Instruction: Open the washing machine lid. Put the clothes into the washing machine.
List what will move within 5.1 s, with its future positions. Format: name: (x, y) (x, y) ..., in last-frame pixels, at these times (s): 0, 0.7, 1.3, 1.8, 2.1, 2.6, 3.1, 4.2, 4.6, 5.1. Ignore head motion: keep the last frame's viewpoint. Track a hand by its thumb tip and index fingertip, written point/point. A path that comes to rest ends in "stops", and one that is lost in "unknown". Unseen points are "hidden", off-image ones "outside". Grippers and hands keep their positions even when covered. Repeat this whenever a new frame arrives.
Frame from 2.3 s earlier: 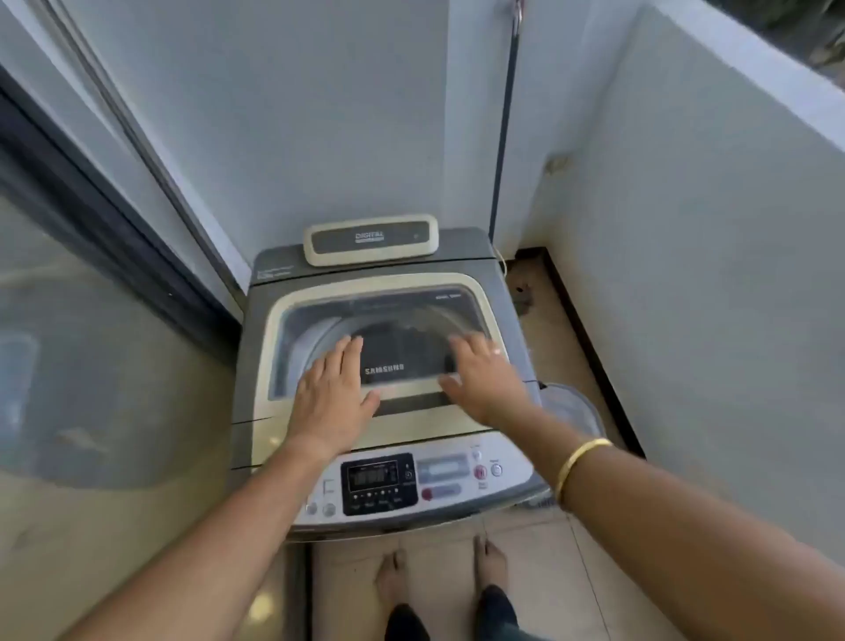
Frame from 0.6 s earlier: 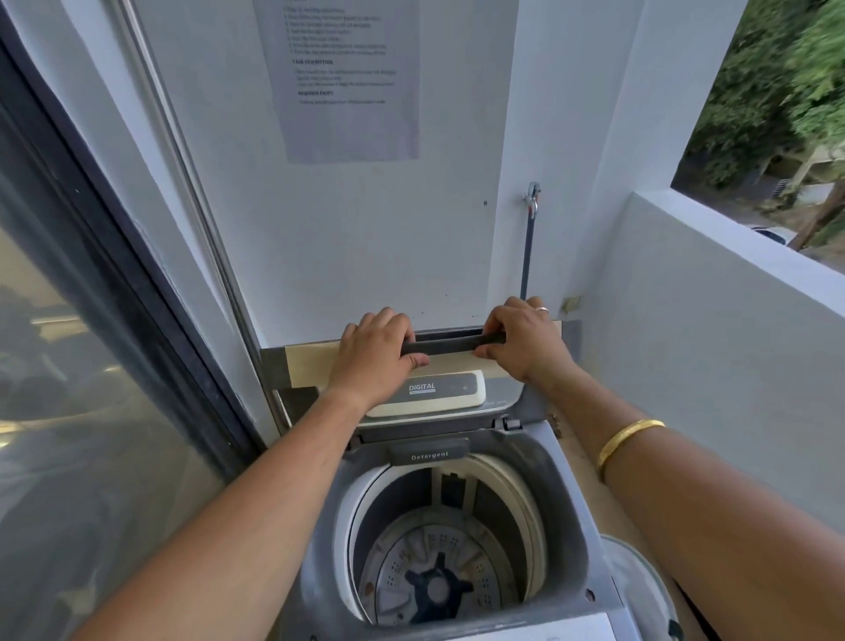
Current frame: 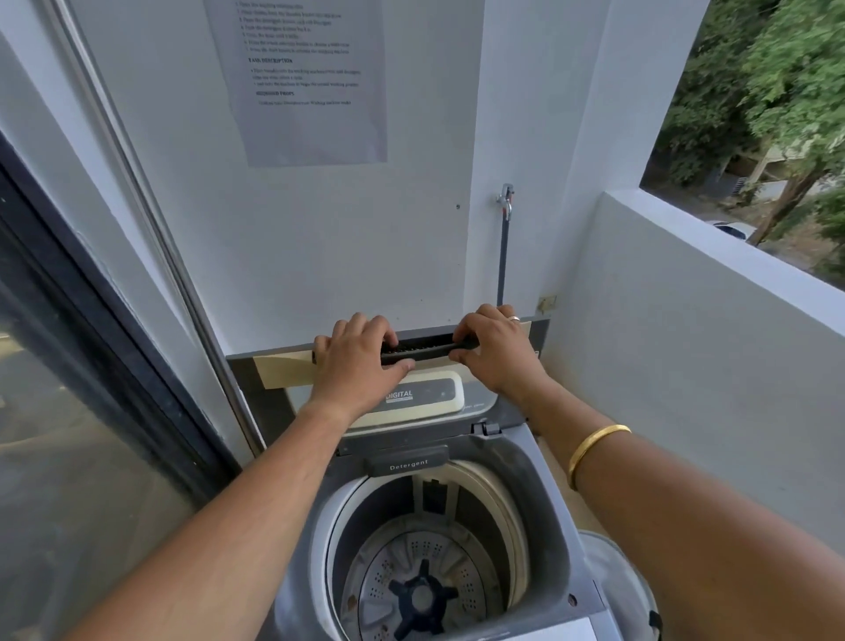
pinkish beige garment: hidden (580, 638) (580, 638) (562, 635) (589, 611) (641, 525) (618, 454) (442, 492) (426, 532) (392, 545)
left hand: (414, 359)/(394, 344) (632, 466)/(631, 463) (598, 596)/(586, 594) outside (578, 595)/(570, 603) (605, 472)/(643, 487) (643, 443)/(635, 430) (450, 490)/(446, 470) (442, 565)/(415, 520) (417, 583)/(409, 541)
right hand: (454, 351)/(457, 339) (654, 449)/(643, 446) (637, 581)/(633, 579) outside (607, 615)/(607, 611) (641, 500)/(629, 491) (650, 444)/(625, 417) (458, 511)/(436, 459) (426, 535)/(417, 518) unknown

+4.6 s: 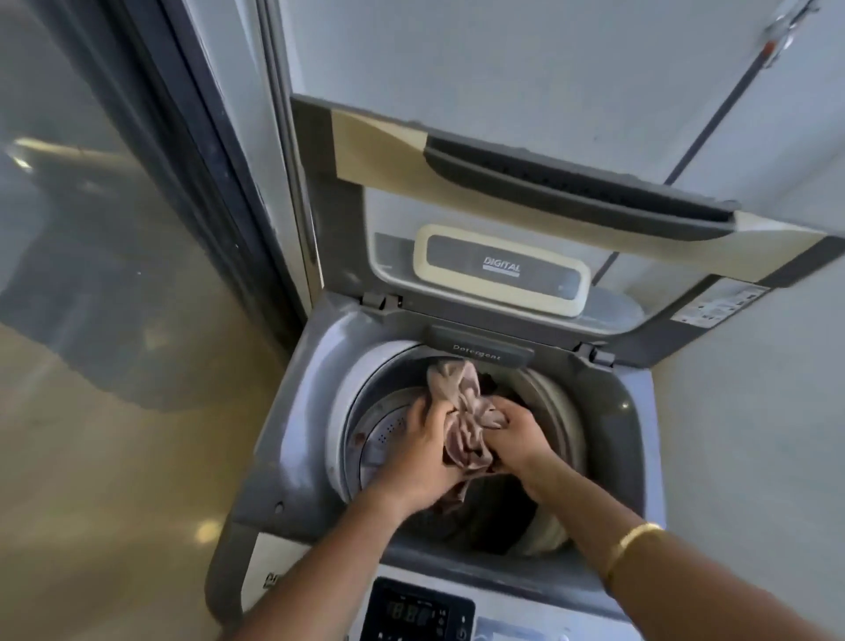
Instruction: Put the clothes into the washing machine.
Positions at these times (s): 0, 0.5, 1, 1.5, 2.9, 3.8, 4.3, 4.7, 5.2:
pinkish beige garment: (462, 423) (418, 416) (425, 456) (463, 477) stops
taupe brown garment: (572, 539) (572, 539) (572, 539) (572, 539) (561, 545) outside (764, 572) (665, 480) (574, 460)
left hand: (473, 470)/(458, 410) (435, 466)/(439, 423) (424, 470)/(423, 421) (720, 467)/(722, 465) (557, 563)/(551, 558) outside (776, 480)/(751, 404) (630, 454)/(627, 388) (559, 414)/(564, 388)

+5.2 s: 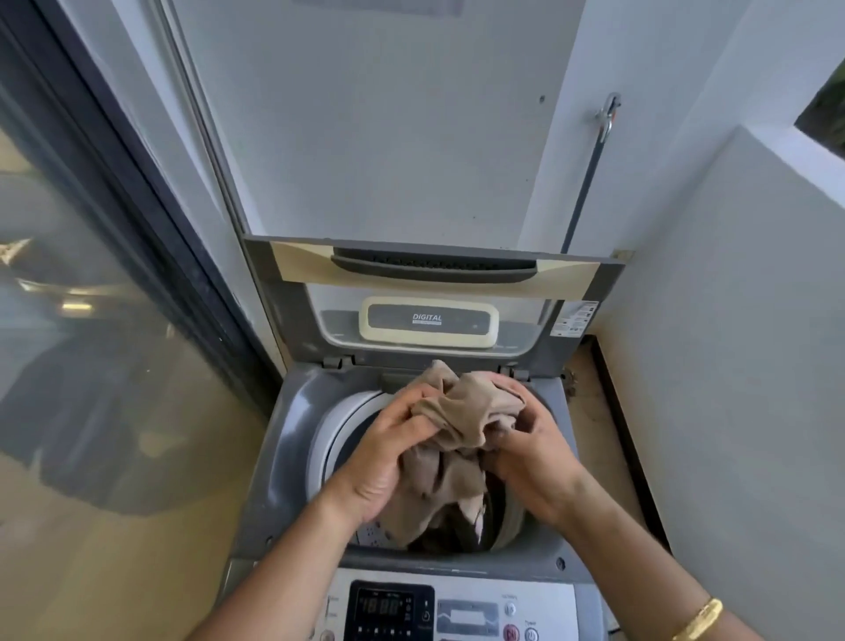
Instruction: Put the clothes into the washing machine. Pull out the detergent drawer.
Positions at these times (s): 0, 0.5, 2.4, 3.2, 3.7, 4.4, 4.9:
taupe brown garment: (449, 443) (404, 436) (372, 447) (398, 469) (398, 469) (398, 469) hidden
left hand: (439, 415)/(455, 400) (424, 424)/(403, 406) (423, 495)/(411, 456) (386, 372)/(403, 382) (383, 384)/(397, 388) (380, 411)/(397, 414) (384, 440)/(398, 444)
right hand: (473, 439)/(471, 381) (447, 449)/(436, 388) (409, 453)/(415, 449) (454, 376)/(440, 387) (454, 385)/(447, 397) (452, 417)/(445, 426) (471, 438)/(464, 447)

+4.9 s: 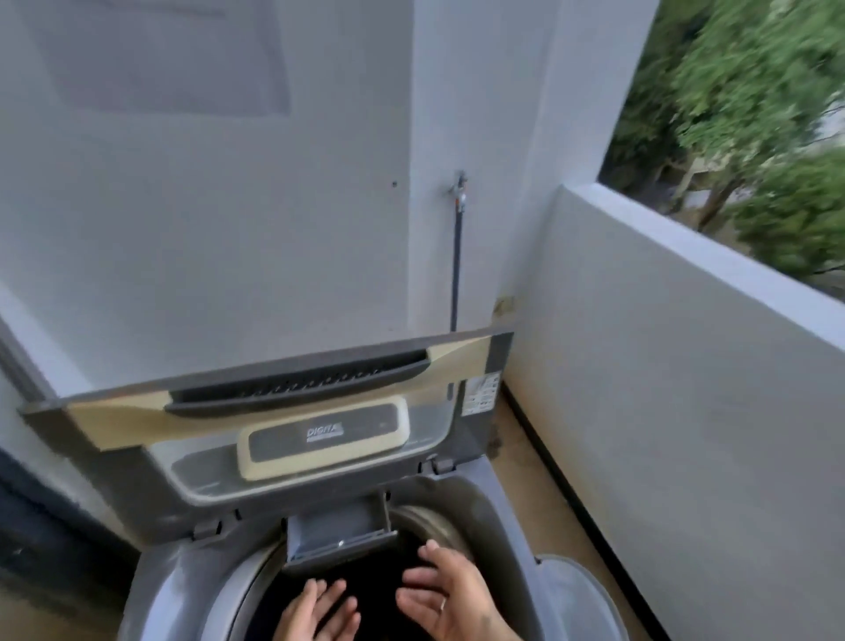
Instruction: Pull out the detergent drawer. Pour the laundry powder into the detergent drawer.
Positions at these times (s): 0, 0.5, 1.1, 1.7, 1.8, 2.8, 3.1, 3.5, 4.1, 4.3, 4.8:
orange Surf Excel detergent packet: hidden outside outside outside outside outside outside outside (570, 584) (477, 579) (411, 565)
left hand: (312, 587)/(332, 586) (648, 459)/(677, 460) outside outside outside unknown
right hand: (421, 550)/(414, 563) (778, 467)/(771, 464) outside outside outside unknown

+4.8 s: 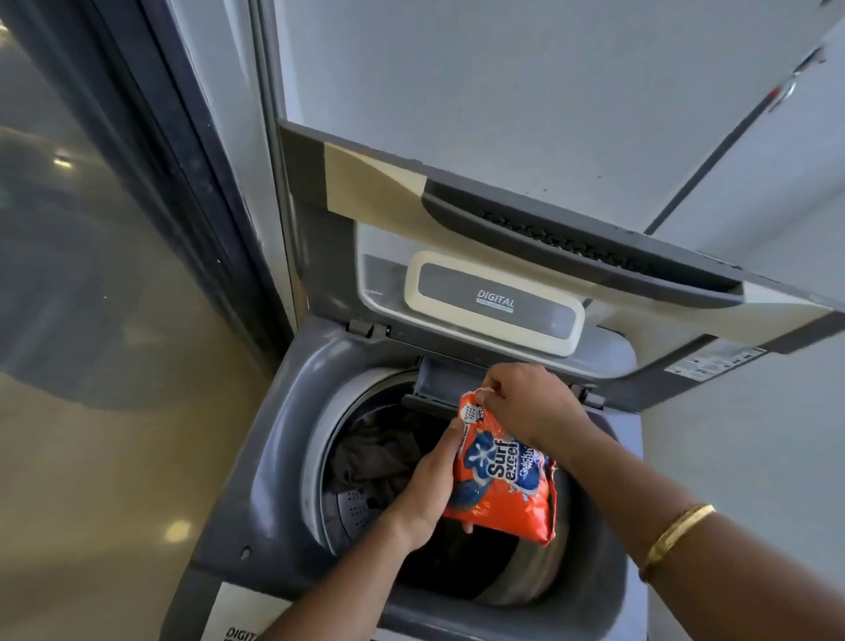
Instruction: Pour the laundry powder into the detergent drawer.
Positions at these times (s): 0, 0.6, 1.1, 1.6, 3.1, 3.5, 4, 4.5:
orange Surf Excel detergent packet: (504, 467) (492, 455) (488, 457) (482, 452) (479, 447) (483, 457) (652, 473) outside
left hand: (465, 418)/(500, 445) (461, 401)/(491, 442) (458, 401)/(484, 440) (455, 399)/(479, 437) (455, 396)/(472, 433) (460, 400)/(476, 430) (599, 404)/(605, 404) outside
right hand: (480, 391)/(489, 398) (484, 377)/(493, 391) (478, 379)/(489, 392) (475, 378)/(486, 388) (476, 375)/(484, 391) (483, 380)/(489, 396) (630, 373)/(629, 388) outside

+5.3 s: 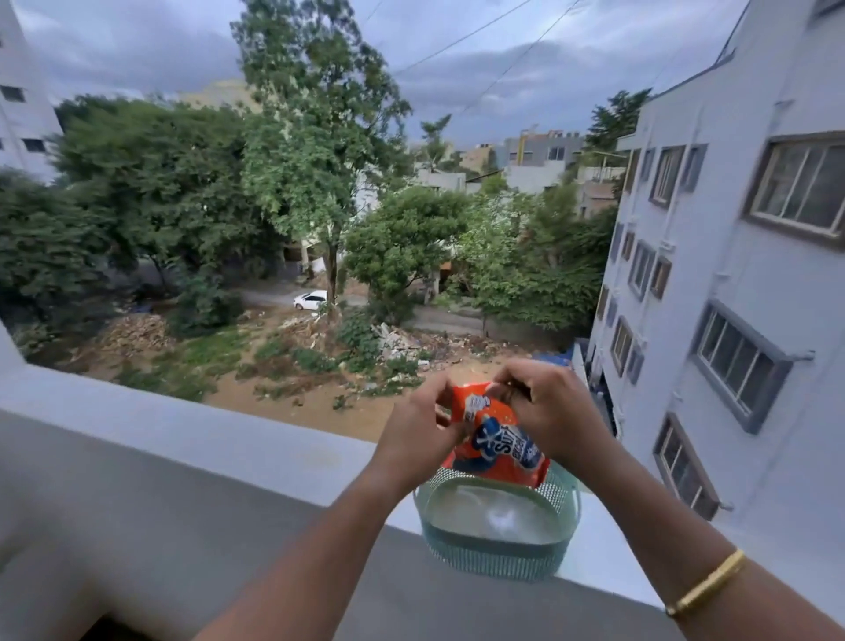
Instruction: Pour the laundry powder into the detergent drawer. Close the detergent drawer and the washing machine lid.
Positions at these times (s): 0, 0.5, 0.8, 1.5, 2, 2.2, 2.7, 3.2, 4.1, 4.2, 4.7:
orange Surf Excel detergent packet: (495, 439) (507, 474) (497, 488) (493, 520) hidden hidden hidden hidden hidden hidden hidden
left hand: (468, 423)/(457, 406) (468, 459)/(464, 452) (466, 485)/(474, 475) (213, 562)/(207, 573) outside unknown
right hand: (490, 388)/(496, 394) (495, 447)/(504, 449) (492, 496)/(505, 489) (301, 512)/(301, 496) outside outside unknown

